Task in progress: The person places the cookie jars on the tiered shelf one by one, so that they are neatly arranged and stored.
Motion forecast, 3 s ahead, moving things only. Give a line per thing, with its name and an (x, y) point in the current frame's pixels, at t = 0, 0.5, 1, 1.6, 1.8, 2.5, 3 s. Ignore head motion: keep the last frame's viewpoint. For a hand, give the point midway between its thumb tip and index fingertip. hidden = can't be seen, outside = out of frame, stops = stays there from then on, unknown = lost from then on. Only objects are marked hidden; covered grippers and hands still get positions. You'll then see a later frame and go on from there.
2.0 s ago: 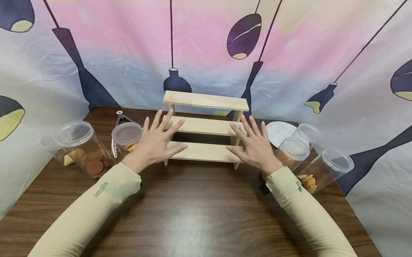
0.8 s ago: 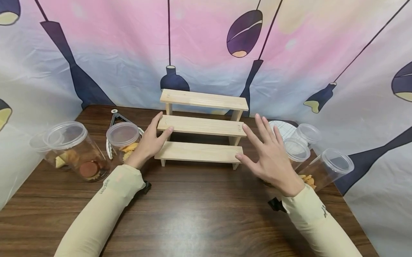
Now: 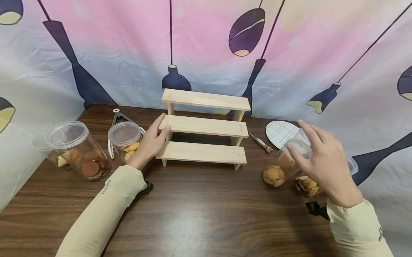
clear lidded jar of round golden cookies: (285, 163) (285, 163) (284, 164) (284, 165) (284, 165) (278, 150) (269, 123)
right hand: (288, 133) (286, 141) (284, 146) (283, 147) (283, 147) (278, 129) (272, 96)

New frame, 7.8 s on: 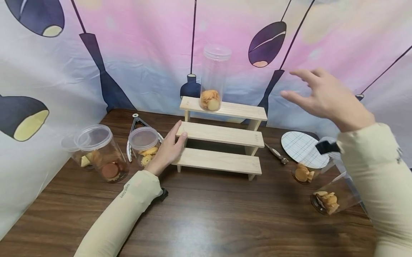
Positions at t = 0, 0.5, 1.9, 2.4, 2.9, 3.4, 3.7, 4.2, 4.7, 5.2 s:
clear lidded jar of orange-brown biscuits: (315, 159) (315, 159) (315, 159) (317, 161) (317, 160) (319, 159) (321, 154) (324, 136) (314, 113) (295, 90)
right hand: (283, 79) (329, 121) (318, 138) (317, 142) (317, 142) (319, 140) (323, 133) (324, 111) (315, 85) (293, 61)

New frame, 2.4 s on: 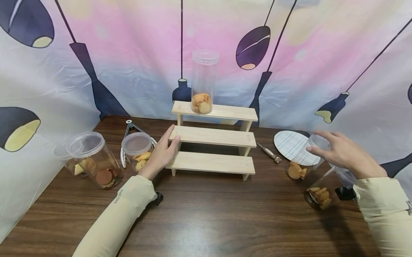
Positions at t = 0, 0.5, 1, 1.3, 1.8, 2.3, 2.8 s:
clear lidded jar of orange-brown biscuits: (307, 158) (307, 157) (308, 156) (310, 151) (311, 133) (300, 111) (280, 90)
right hand: (306, 139) (307, 140) (308, 137) (311, 131) (310, 110) (300, 85) (277, 62)

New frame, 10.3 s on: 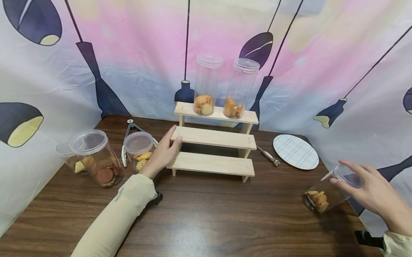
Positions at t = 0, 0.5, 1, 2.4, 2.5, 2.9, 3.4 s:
clear lidded jar of mixed golden and dark cookies: (332, 188) (330, 186) (329, 180) (287, 123) (283, 121) (262, 113) (233, 113)
right hand: (332, 169) (332, 166) (328, 160) (286, 99) (281, 95) (256, 88) (222, 90)

